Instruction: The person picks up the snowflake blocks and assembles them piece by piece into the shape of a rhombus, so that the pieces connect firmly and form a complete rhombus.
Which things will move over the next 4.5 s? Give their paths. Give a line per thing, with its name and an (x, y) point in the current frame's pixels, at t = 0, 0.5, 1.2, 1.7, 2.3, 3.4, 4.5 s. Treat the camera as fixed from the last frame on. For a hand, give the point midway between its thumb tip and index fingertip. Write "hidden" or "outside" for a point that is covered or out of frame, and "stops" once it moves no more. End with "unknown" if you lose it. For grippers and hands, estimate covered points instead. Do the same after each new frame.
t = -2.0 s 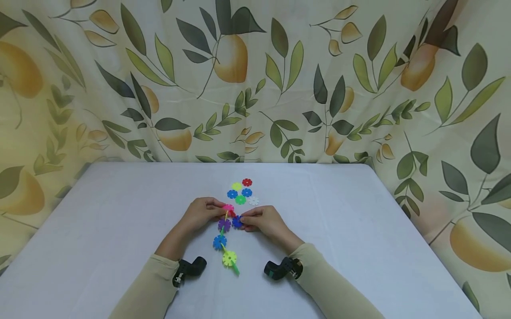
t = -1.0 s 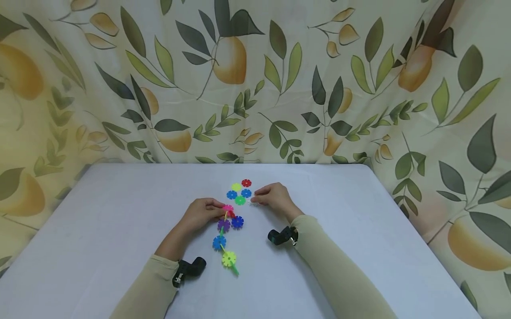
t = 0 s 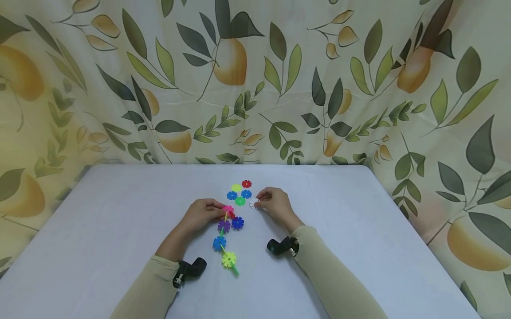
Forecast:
white snowflake block: (253, 204) (256, 212) (246, 230) (243, 229) stops
right hand: (265, 201) (266, 210) (258, 229) (254, 230) (251, 228) (260, 208) (255, 193)

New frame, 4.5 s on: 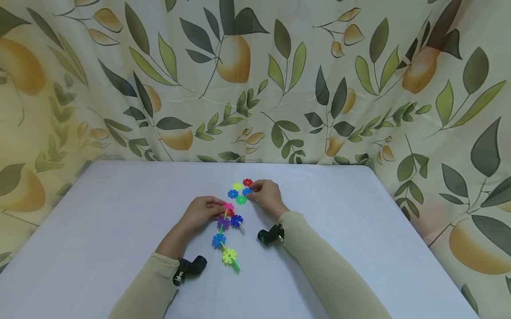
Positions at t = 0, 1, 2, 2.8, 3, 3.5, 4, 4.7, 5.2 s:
blue snowflake block: (248, 191) (256, 206) (254, 230) (248, 236) (248, 235) stops
right hand: (257, 192) (267, 202) (265, 227) (259, 232) (259, 231) (258, 231) (259, 230) (260, 229) (263, 227)

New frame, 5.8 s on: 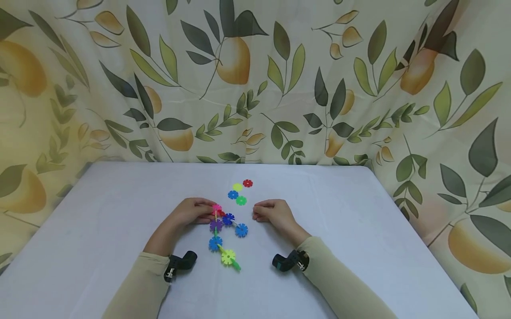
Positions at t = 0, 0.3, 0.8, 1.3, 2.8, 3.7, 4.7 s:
white snowflake block: (235, 224) (231, 219) (224, 219) (224, 219) (228, 215) stops
blue snowflake block: (241, 230) (238, 223) (232, 221) (232, 222) (236, 217) stops
green snowflake block: (241, 200) (241, 200) (242, 200) (247, 206) (247, 218) stops
left hand: (224, 207) (217, 207) (206, 213) (208, 213) (212, 213) (213, 209) (240, 213)
right hand: (263, 208) (257, 198) (249, 201) (257, 204) (258, 221) stops

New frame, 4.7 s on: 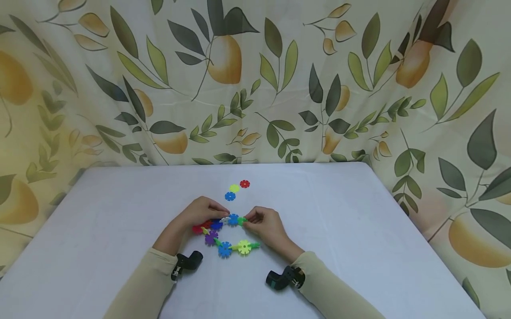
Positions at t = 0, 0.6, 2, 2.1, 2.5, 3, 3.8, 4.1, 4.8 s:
multicolored snowflake block chain: (212, 237) (211, 239) (211, 240) (211, 240) (206, 239) (196, 236) stops
white snowflake block: (225, 221) (224, 221) (223, 221) (223, 221) (217, 220) (203, 217) stops
blue snowflake block: (233, 220) (232, 220) (231, 220) (231, 219) (225, 217) (211, 213) stops
green snowflake block: (242, 220) (240, 220) (239, 220) (239, 220) (233, 219) (220, 214) stops
blue snowflake block: (230, 196) (230, 196) (230, 196) (230, 196) (230, 196) (230, 196) (229, 195) (231, 196) (235, 209)
left hand: (237, 214) (239, 215) (237, 215) (237, 215) (230, 214) (218, 210) stops
right hand: (252, 222) (252, 222) (249, 222) (249, 222) (254, 213) (245, 195) (239, 194) (239, 195) (245, 205)

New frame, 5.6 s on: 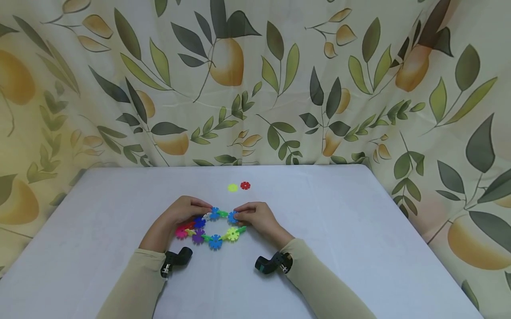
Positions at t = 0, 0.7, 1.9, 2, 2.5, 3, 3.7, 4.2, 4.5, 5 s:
right hand: (243, 213) (243, 214) (240, 214) (241, 214) (241, 213) (244, 210) (248, 186) (242, 185) stops

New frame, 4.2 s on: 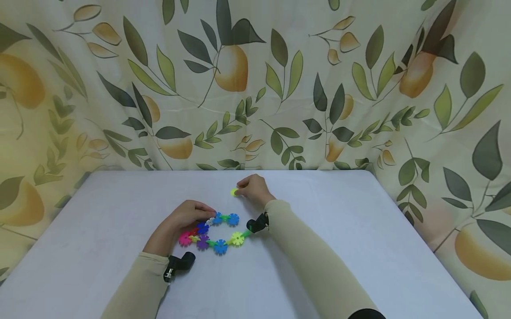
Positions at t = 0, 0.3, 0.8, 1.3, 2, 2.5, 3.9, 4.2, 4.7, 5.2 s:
yellow snowflake block: (234, 192) (235, 191) (236, 193) (242, 200) (245, 218) stops
left hand: (225, 214) (225, 215) (225, 215) (225, 215) (225, 215) (226, 214) (243, 218) stops
right hand: (245, 189) (244, 191) (247, 191) (253, 199) (255, 218) stops

